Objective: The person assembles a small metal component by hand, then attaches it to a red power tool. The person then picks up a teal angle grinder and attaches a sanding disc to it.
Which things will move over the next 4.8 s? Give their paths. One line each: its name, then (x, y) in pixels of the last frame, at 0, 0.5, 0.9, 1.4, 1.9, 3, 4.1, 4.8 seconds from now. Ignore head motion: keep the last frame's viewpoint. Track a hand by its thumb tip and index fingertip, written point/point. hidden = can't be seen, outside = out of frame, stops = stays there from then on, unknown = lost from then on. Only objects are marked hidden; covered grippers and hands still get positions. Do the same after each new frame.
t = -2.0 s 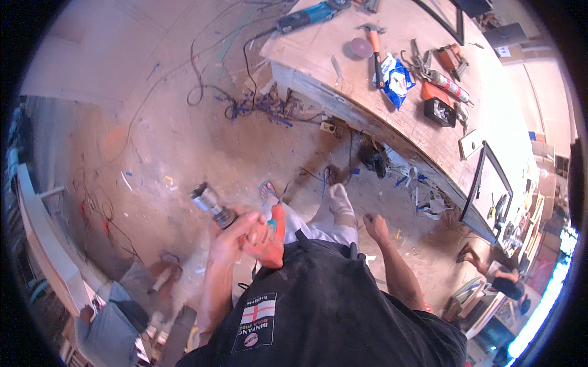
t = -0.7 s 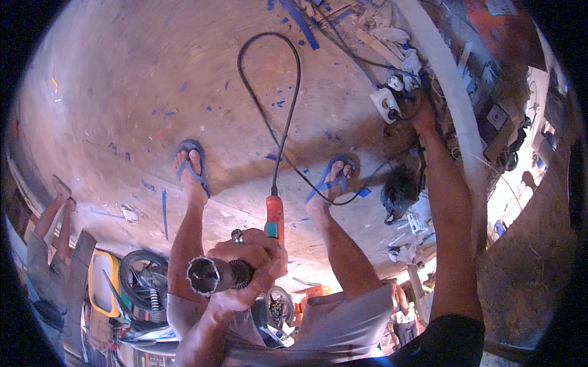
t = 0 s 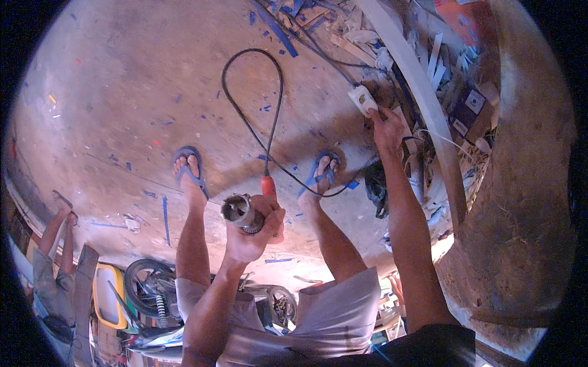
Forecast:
red corded drill with hole saw: (262, 217) (241, 211) (239, 208) (237, 206) hidden hidden hidden hidden
left hand: (279, 215)/(271, 220) (269, 210)/(255, 222) (266, 208)/(252, 220) (262, 206)/(252, 212) unknown
right hand: (370, 111)/(381, 109) (370, 110)/(374, 100) (370, 111)/(371, 104) (365, 108)/(368, 94) outside unknown

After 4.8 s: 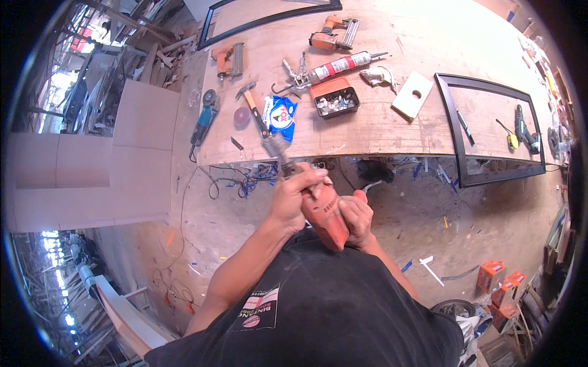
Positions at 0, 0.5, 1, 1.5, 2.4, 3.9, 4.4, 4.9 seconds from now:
red corded drill with hole saw: (321, 206) (339, 160) (366, 131) (388, 117) (381, 114) stops
teal angle grinder: (205, 120) (205, 120) (205, 120) (205, 120) (212, 122) (202, 157) (220, 176) (214, 162)
black cutting disc: (210, 97) (210, 97) (210, 97) (210, 97) (212, 101) (201, 122) (209, 128) (217, 134)
left hand: (320, 172)/(311, 183) (356, 134)/(349, 138) (366, 115)/(363, 114) (220, 137)/(216, 136) (219, 131)/(208, 123) (178, 140)/(214, 132) (218, 175)/(235, 159) (211, 155)/(229, 140)
right hand: (330, 217)/(340, 202) (340, 197)/(366, 162) (360, 150)/(387, 133) (382, 126)/(408, 117) (215, 125)/(232, 116) (220, 149)/(232, 138) (231, 141)/(228, 159) (229, 125)/(225, 132)

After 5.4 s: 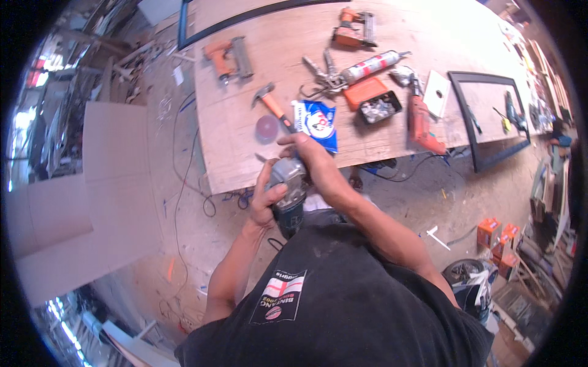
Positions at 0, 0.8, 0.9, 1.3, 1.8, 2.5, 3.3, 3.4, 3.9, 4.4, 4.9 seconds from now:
teal angle grinder: (288, 197) (253, 203) (254, 201) (254, 197) (260, 190) stops
black cutting disc: (301, 163) (251, 164) (252, 162) (256, 157) (264, 151) (263, 150) (262, 157) stops
small metal flange nut: hidden (261, 161) (261, 159) (264, 153) (271, 148) stops
left hand: (284, 188)/(289, 159) (226, 177)/(265, 162) (227, 174)/(263, 161) (230, 166)/(267, 153) (236, 159)/(272, 154) (235, 158)/(271, 152) (236, 164)/(273, 160) stops
right hand: (299, 139)/(283, 154) (263, 153)/(266, 152) (260, 156)/(266, 156) (279, 155)/(266, 132) (279, 152)/(278, 120) (280, 152)/(283, 118) (275, 152)/(273, 150) (275, 152)/(273, 149) (275, 154)/(273, 143) stops

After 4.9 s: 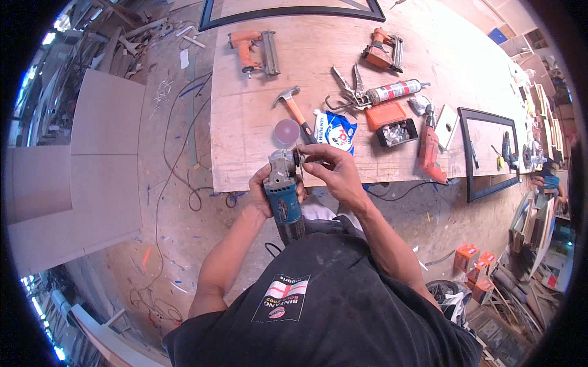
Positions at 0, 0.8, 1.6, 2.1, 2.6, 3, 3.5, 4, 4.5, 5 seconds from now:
teal angle grinder: (285, 200) (286, 199) (285, 199) (282, 199) (253, 204) (248, 208) (254, 207) (262, 206) (265, 205) (268, 205)
black cutting disc: (300, 163) (302, 159) (301, 161) (295, 163) (356, 149) stops
round reddish sanding disc pad: (288, 131) (288, 131) (288, 131) (288, 131) (288, 131) (283, 131) (251, 160) (265, 162) (280, 164) (280, 162)
small metal flange nut: (304, 160) (307, 158) (316, 160) hidden hidden hidden hidden hidden hidden hidden
left hand: (264, 164)/(298, 168) (265, 161)/(298, 165) (266, 162)/(302, 158) (262, 163)/(296, 164) (223, 177)/(259, 162) (216, 185)/(247, 169) (225, 178)/(258, 157) (237, 174)/(272, 156) (242, 174)/(278, 154) (246, 175)/(279, 171)
right hand: (307, 162)/(304, 151) (310, 160)/(307, 146) (316, 160)/(312, 145) (296, 162)/(299, 159) (349, 156)/(368, 141) (293, 146)/(287, 118) (270, 180)/(266, 142) (282, 180)/(279, 147) (295, 150)/(295, 182) (309, 153)/(288, 181)

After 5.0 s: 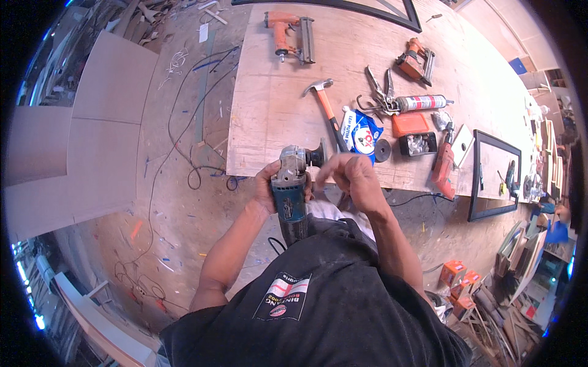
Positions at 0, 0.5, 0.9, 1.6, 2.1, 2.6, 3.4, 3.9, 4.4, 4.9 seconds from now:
teal angle grinder: (290, 197) (291, 197) (291, 195) (293, 216) (297, 229) (317, 216) (334, 200) (269, 143) (267, 135) (257, 132)
round reddish sanding disc pad: (321, 156) (320, 159) (320, 155) (340, 186) (362, 214) (389, 184) (412, 155) (308, 108) (306, 109) (291, 107)
left hand: (273, 163)/(306, 164) (272, 163)/(310, 156) (270, 156)/(308, 158) (270, 191)/(320, 167) (280, 227)/(330, 173) (309, 203)/(345, 161) (325, 186)/(347, 149) (270, 110)/(281, 113) (278, 107)/(277, 109) (274, 112)/(257, 102)
right hand: (355, 153)/(322, 177) (348, 156)/(334, 142) (342, 154)/(327, 145) (323, 224)/(313, 180) (320, 253)/(328, 208) (354, 230)/(352, 186) (374, 212)/(364, 158) (384, 133)/(385, 132) (380, 131)/(382, 129) (396, 205)/(394, 201)

